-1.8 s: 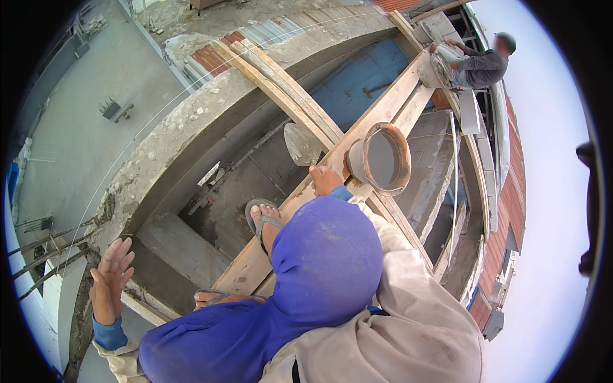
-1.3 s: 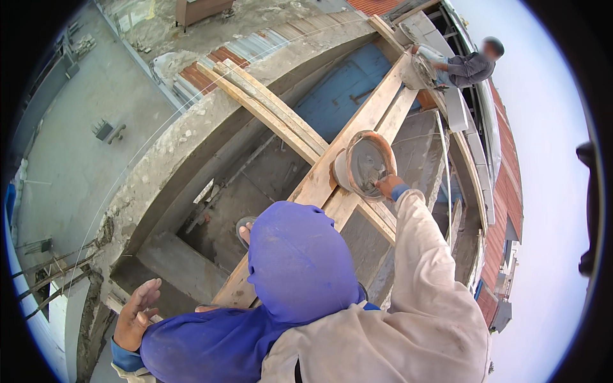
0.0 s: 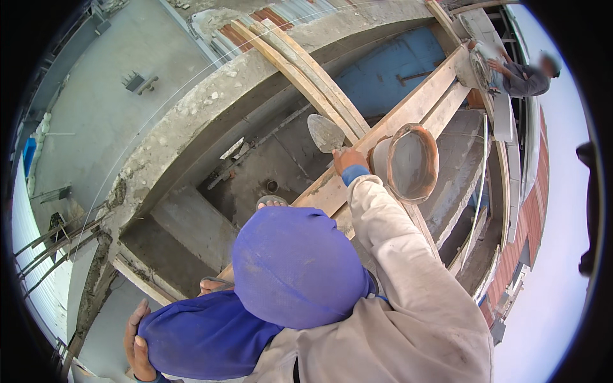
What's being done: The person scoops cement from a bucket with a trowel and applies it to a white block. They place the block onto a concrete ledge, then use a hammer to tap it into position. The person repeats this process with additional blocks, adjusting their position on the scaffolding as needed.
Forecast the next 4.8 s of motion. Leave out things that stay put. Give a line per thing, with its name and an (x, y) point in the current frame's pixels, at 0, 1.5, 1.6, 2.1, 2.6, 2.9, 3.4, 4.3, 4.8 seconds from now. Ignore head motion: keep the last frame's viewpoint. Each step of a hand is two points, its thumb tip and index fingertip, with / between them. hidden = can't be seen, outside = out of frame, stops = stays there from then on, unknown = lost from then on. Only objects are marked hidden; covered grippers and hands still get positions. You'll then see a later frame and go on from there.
metal trowel with wooden handle: (328, 137) (327, 180) (339, 203) (385, 156) (540, 251) hidden hidden hidden (536, 54)
left hand: (134, 343)/(140, 309) (134, 338)/(153, 312) (134, 334)/(153, 311) (168, 296)/(169, 292) unknown
right hand: (339, 160)/(346, 160) (346, 197)/(336, 205) (361, 217)/(351, 227) (388, 191)/(365, 208) (478, 364)/(419, 328) (391, 382)/(376, 382) outside (486, 325)/(474, 335) (531, 248)/(520, 250)

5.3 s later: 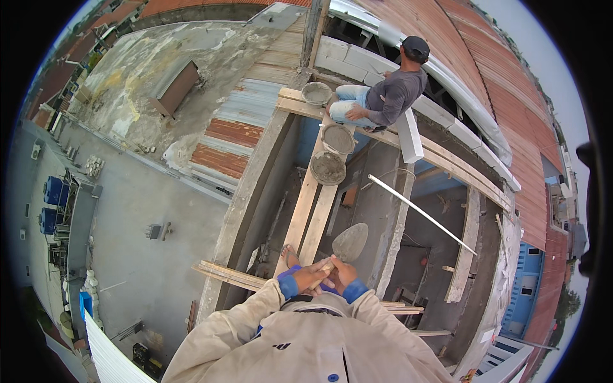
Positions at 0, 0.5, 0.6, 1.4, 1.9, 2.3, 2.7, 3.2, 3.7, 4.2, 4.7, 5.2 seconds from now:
metal trowel with wooden handle: (347, 246) (356, 200) (354, 190) (305, 152) (345, 155) (338, 149) (315, 152) (272, 193) (258, 216) (242, 204) (203, 255) (212, 347)
orange water bucket: (283, 301) (283, 301) (283, 301) (283, 301) (283, 301) (283, 301) (283, 301) (283, 301) (284, 300) (299, 318) (325, 329) (320, 345)
dark gray mortar bucket: (328, 169) (328, 169) (328, 169) (328, 169) (330, 171) (325, 179) (312, 189) (287, 225) (278, 237) (271, 217) (238, 261) (231, 337)
left hand: (327, 270)/(330, 259) (274, 264)/(274, 269) (266, 285)/(261, 284) (331, 284)/(324, 308) (337, 281)/(334, 305) (339, 286)/(342, 298) (320, 312)/(322, 316) (287, 298)/(283, 304) (281, 306)/(282, 310) (302, 318)/(310, 317) (327, 333)/(332, 325) (331, 351)/(330, 344)
right hand: (333, 254)/(323, 262) (347, 210)/(349, 220) (345, 207)/(349, 215) (301, 169)/(305, 169) (332, 164)/(337, 167) (330, 161)/(332, 165) (311, 169)/(314, 172) (291, 207)/(296, 204) (284, 224)/(285, 219) (272, 207)/(271, 202) (229, 256)/(228, 251) (230, 341)/(228, 338)

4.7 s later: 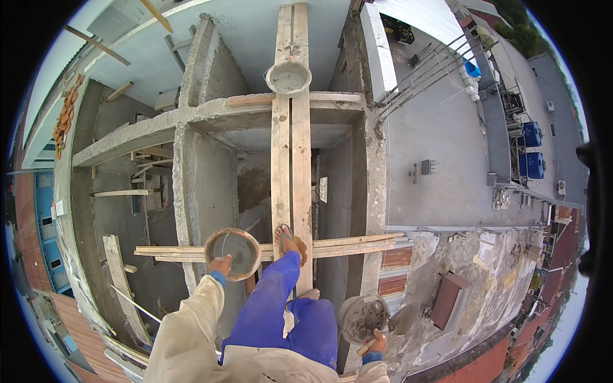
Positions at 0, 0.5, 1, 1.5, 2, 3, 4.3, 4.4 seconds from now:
metal trowel with wooden handle: (401, 321) (380, 188) (304, 103) (313, 125) (381, 200) (277, 153) (331, 115) (332, 109)
orange water bucket: (234, 254) (228, 226) (223, 151) (211, 107) stops
dark gray mortar bucket: (364, 319) (352, 206) (299, 126) (295, 124) stops
left hand: (229, 255)/(228, 264) (210, 227)/(216, 235) (200, 151)/(205, 158) (187, 102)/(190, 109) (186, 95)/(186, 103) (285, 167)/(287, 173) (265, 124)/(256, 129) (262, 117)/(260, 122)
right hand: (375, 331)/(376, 332) (356, 215)/(360, 215) (299, 129)/(302, 130) (306, 143)/(312, 143) (378, 219)/(383, 220) (310, 219)/(346, 223) (335, 134)/(339, 133) (335, 129)/(339, 128)

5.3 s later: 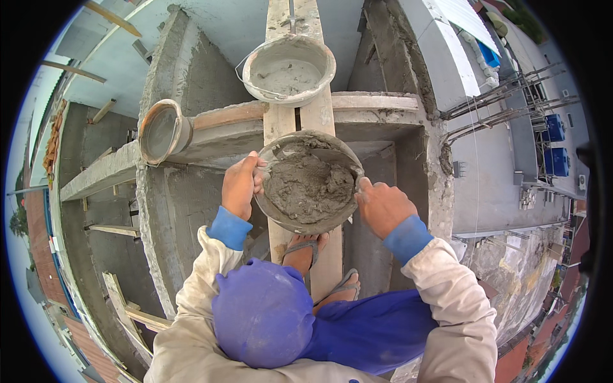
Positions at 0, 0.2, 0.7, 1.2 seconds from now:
metal trowel with wooden handle: (347, 174) (325, 176) (334, 170) (336, 215)
left hand: (254, 154)/(263, 165) (247, 154)/(254, 160) (237, 177)/(250, 173) (241, 181)/(255, 173)
right hand: (367, 201)/(373, 194) (364, 217)/(365, 203) (364, 203)/(368, 196) (338, 223)/(337, 223)

